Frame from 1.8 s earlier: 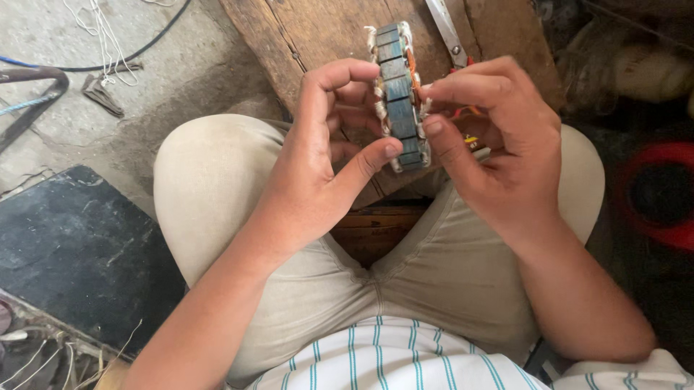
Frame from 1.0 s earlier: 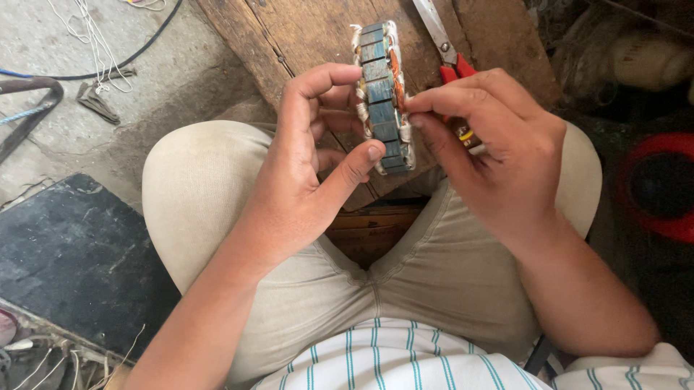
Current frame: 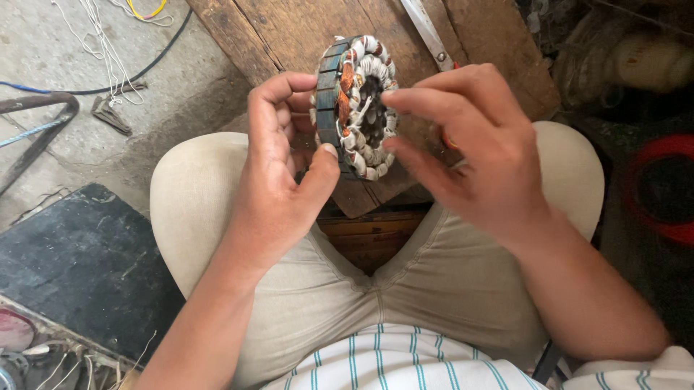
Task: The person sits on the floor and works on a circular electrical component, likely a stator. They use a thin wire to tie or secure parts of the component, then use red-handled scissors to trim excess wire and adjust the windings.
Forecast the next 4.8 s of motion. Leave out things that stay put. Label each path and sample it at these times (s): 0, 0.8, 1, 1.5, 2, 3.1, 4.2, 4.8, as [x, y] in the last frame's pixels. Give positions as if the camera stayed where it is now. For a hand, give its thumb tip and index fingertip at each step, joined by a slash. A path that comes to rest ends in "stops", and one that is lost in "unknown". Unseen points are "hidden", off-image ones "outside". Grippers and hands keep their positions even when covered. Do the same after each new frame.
left hand: [336, 151]/[315, 83] [345, 154]/[330, 94] [340, 152]/[335, 95] [354, 156]/[350, 93] [347, 157]/[342, 92] [354, 163]/[351, 99] [341, 160]/[338, 100] [349, 161]/[344, 98]
right hand: [391, 138]/[398, 99] [375, 157]/[383, 156] [369, 164]/[384, 163] [388, 124]/[395, 128] [378, 149]/[406, 106] [379, 159]/[412, 103] [366, 140]/[387, 110] [368, 145]/[378, 125]

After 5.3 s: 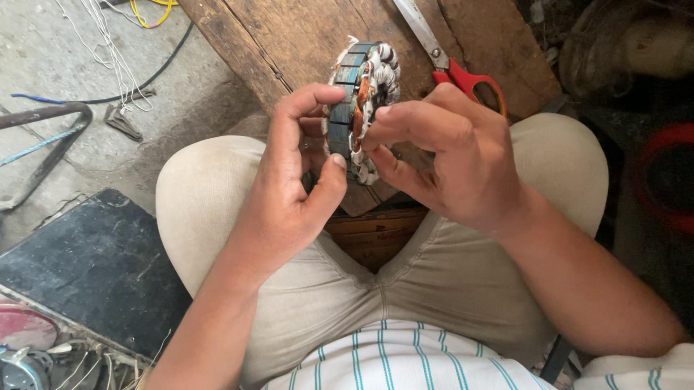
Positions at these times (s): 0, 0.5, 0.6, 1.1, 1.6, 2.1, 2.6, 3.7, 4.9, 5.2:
round wound motor stator: [361, 110] [359, 112] [362, 113] [367, 111] [365, 113] [366, 115] [360, 112] [366, 114] [367, 119] [369, 122]
left hand: [342, 163]/[335, 101] [345, 167]/[339, 102] [346, 170]/[343, 102] [351, 167]/[350, 104] [346, 167]/[342, 105] [348, 169]/[343, 110] [344, 163]/[333, 102] [345, 167]/[328, 102] [342, 170]/[328, 106] [343, 175]/[331, 111]
right hand: [368, 145]/[393, 117] [367, 145]/[373, 131] [368, 146]/[374, 134] [361, 156]/[370, 143] [383, 164]/[408, 111] [369, 173]/[393, 117] [368, 168]/[396, 116] [376, 181]/[397, 122] [378, 163]/[417, 100] [377, 156]/[410, 108]

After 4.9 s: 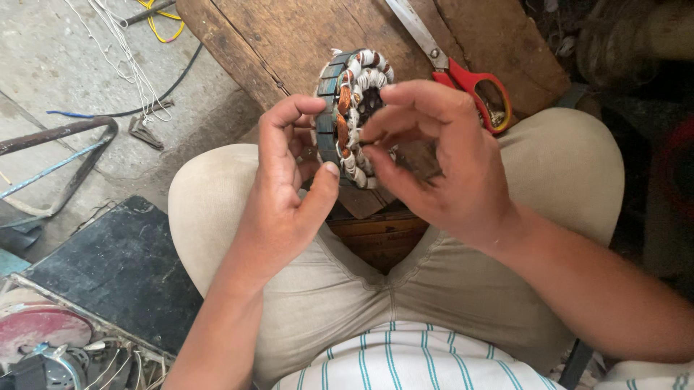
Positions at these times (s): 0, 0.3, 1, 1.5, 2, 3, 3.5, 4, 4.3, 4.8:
round wound motor stator: [354, 117] [356, 120] [362, 123] [360, 123] [360, 121] [338, 128] stops
left hand: [332, 168]/[314, 107] [333, 172]/[317, 111] [318, 174]/[321, 121] [320, 173]/[320, 119] [338, 176]/[326, 123] [340, 186]/[321, 126] [347, 183]/[330, 118] [349, 183]/[334, 126] [348, 184]/[330, 112] [349, 181]/[320, 114]
right hand: [364, 159]/[392, 96] [361, 153]/[378, 104] [362, 176]/[375, 136] [362, 160]/[381, 116] [372, 158]/[374, 140] [362, 145]/[339, 152] [364, 148]/[376, 134] [364, 168]/[337, 170] [342, 163]/[339, 146] [345, 148]/[343, 138]

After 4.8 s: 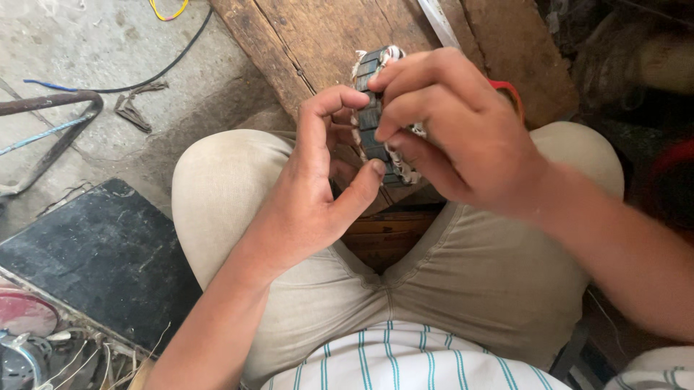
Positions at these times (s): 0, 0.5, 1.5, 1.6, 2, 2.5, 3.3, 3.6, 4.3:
round wound motor stator: [384, 115] [393, 125] [396, 146] [391, 149] [394, 121] [389, 120] [385, 109] stops
white binding thread: hidden [411, 173] [377, 158] [362, 156] [343, 134] [332, 161] [329, 150] [322, 151] [308, 151]
left hand: [382, 171]/[364, 98] [402, 194]/[404, 115] [414, 202]/[387, 157] [403, 190]/[376, 149] [365, 159]/[367, 126] [326, 157]/[329, 148] [331, 161]/[327, 145] [331, 163]/[328, 148] [353, 163]/[341, 161]
right hand: [387, 135]/[394, 122] [420, 182]/[432, 170] [432, 222]/[453, 184] [417, 227]/[433, 177] [403, 194]/[394, 161] [387, 173]/[372, 164] [374, 172]/[370, 163] [361, 167]/[353, 156] [373, 155]/[374, 146]

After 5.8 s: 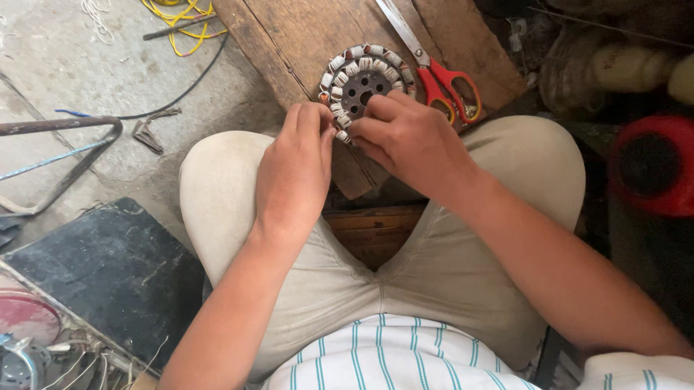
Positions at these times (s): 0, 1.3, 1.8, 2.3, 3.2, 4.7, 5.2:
white binding thread: hidden [323, 126] [322, 119] [319, 113] [323, 114] [344, 135] [343, 131]
left hand: [332, 129]/[324, 118] [312, 133]/[307, 112] [308, 126]/[306, 119] [319, 116]/[310, 101] [320, 94]/[305, 86] [341, 137]/[334, 136] [350, 147]/[337, 156]
right hand: [359, 144]/[359, 134] [338, 149]/[338, 127] [367, 151]/[376, 129] [369, 148]/[375, 125] [362, 137]/[357, 116] [351, 133]/[353, 123] [353, 133]/[349, 125]

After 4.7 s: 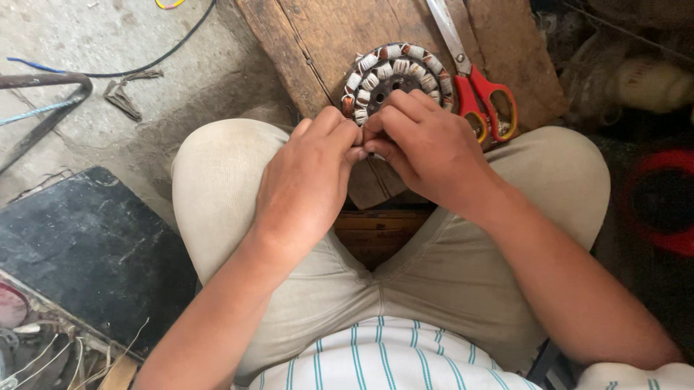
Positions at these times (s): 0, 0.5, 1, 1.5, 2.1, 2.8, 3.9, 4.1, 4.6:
red-handled scissors: [465, 69] [465, 69] [465, 69] [465, 69] [460, 64] [375, 301] [337, 227] [350, 216] [453, 92]
white binding thread: [361, 146] [358, 135] [354, 124] [361, 143] [349, 176] [341, 185] [354, 182] stops
left hand: [361, 151]/[353, 149] [367, 161]/[348, 166] [359, 149]/[364, 160] [365, 179]/[352, 193] [339, 225]/[328, 223] [315, 247]/[308, 238] [247, 213]/[251, 207] [89, 195]/[48, 172] [274, 187]/[246, 153]
right hand: [371, 146]/[375, 136] [376, 148]/[374, 139] [377, 161]/[370, 131] [390, 151]/[371, 127] [472, 113]/[494, 97] [396, 355]/[379, 325] [346, 261]/[357, 257] [361, 261]/[366, 248] [460, 139]/[483, 130]

